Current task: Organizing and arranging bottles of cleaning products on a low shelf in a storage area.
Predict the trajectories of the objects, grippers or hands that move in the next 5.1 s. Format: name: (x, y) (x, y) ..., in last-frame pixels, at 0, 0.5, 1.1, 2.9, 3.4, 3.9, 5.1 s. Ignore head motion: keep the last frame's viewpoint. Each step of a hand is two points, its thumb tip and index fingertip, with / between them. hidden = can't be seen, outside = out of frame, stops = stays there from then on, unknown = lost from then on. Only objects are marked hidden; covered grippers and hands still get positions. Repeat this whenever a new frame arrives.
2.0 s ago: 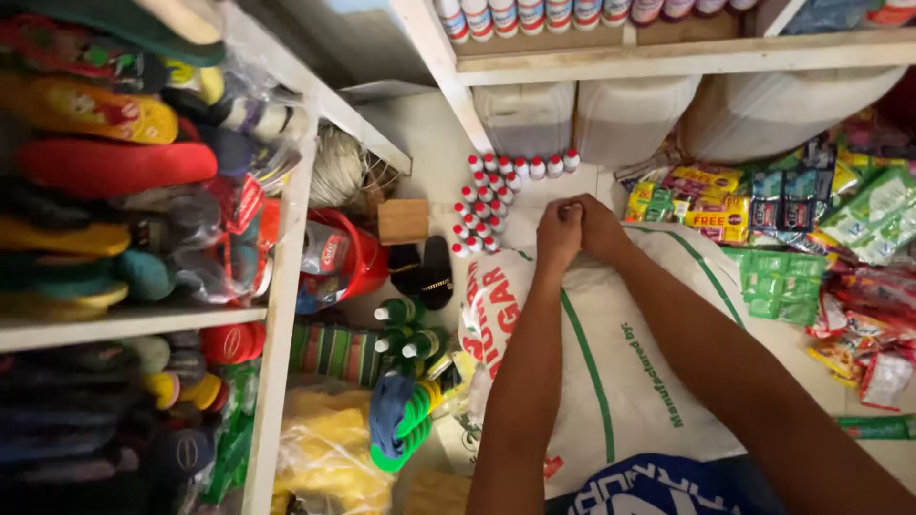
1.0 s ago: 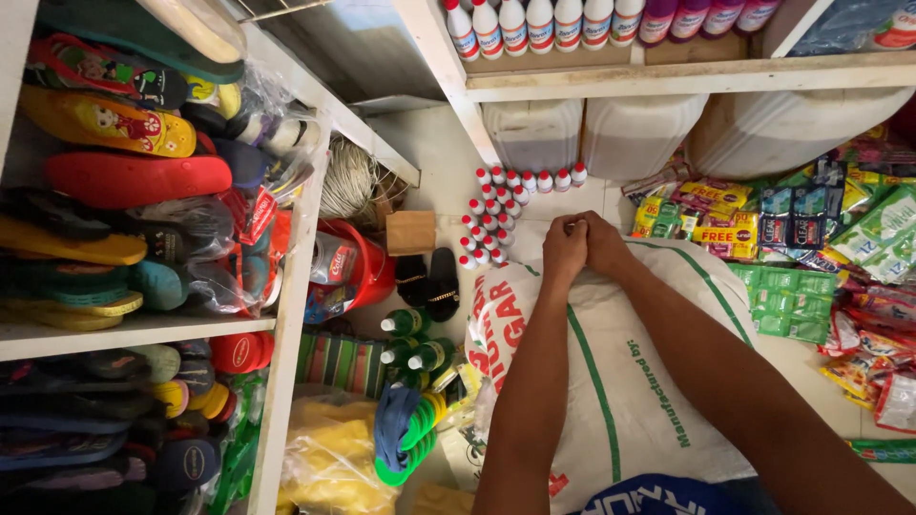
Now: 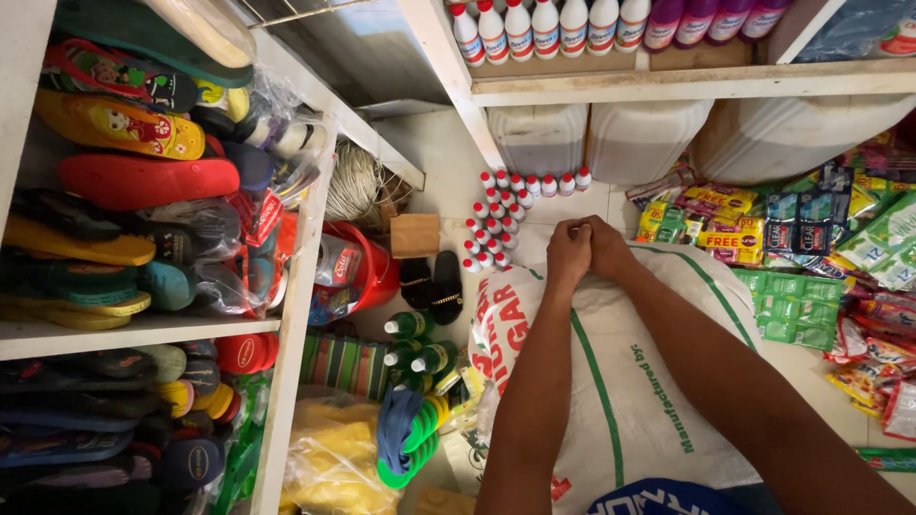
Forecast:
small white bleach bottle with red cap: hidden hidden hidden (529, 221) (537, 223) (553, 202) (585, 213)
left hand: (588, 225)/(580, 222) (587, 224)/(579, 222) (588, 225)/(581, 222) (523, 225)/(522, 207) (531, 227)/(529, 221) (557, 203)/(549, 198) (576, 249)/(572, 239)
right hand: (576, 246)/(575, 220) (577, 244)/(576, 220) (574, 238)/(574, 218) (549, 231)/(552, 235) unknown

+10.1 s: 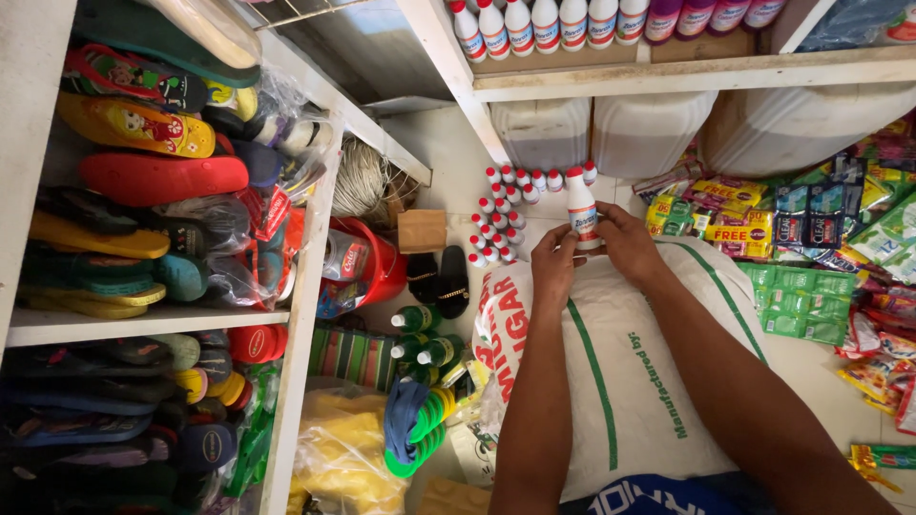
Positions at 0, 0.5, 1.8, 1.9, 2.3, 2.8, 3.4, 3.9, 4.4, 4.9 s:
small white bleach bottle with red cap: (582, 207) (580, 209) (601, 166) (601, 145) (609, 33) outside outside outside hidden hidden
left hand: (575, 233)/(573, 226) (572, 233)/(568, 224) (587, 202)/(582, 181) (588, 182)/(584, 158) (596, 78)/(594, 50) outside outside outside outside outside
right hand: (598, 227)/(589, 205) (596, 229)/(589, 205) (609, 203)/(611, 174) (614, 182)/(614, 150) (614, 73)/(623, 41) outside outside outside outside outside

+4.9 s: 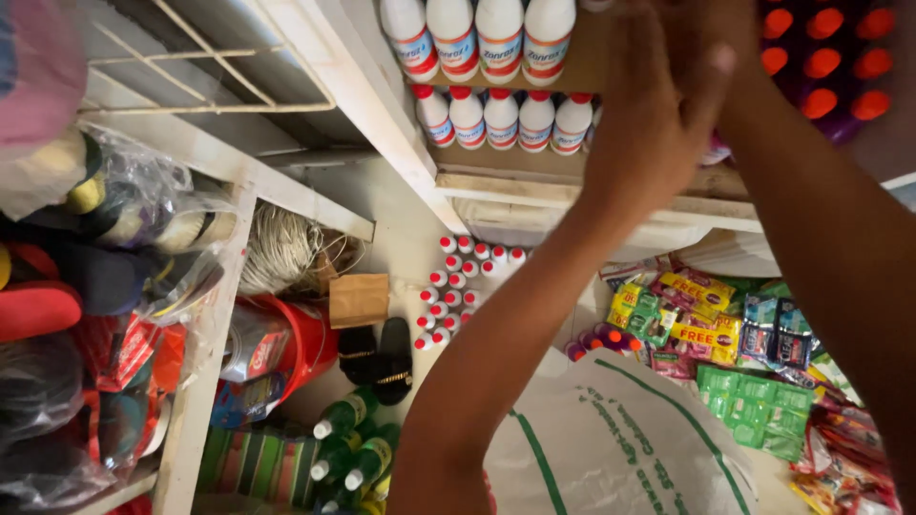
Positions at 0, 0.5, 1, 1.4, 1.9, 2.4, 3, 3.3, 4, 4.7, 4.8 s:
left hand: (723, 76)/(641, 7) (632, 300)/(608, 254) (580, 371)/(574, 354) (563, 351)/(558, 342) (563, 349)/(557, 340) (566, 351)/(560, 343) (563, 350)/(556, 340) (565, 352)/(556, 342) (565, 350)/(557, 340) (572, 358)/(565, 348) (572, 358)/(565, 350)
right hand: (672, 16)/outside (615, 272)/(596, 253) (581, 364)/(570, 353) (568, 344)/(561, 335) stops

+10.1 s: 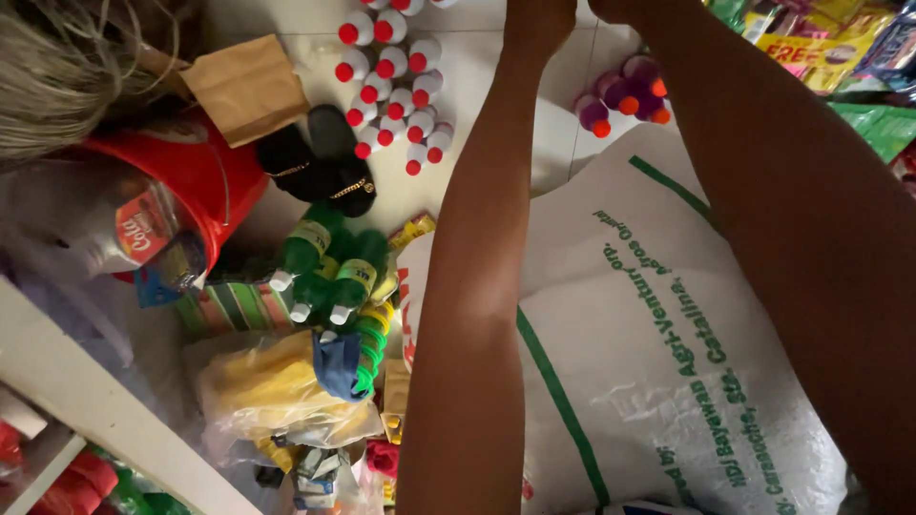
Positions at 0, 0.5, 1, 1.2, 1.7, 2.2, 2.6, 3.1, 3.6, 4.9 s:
small white bleach bottle with red cap: hidden hidden (559, 4) (546, 50) (553, 310) (633, 254) (632, 259) (579, 188) (580, 184) (578, 193)

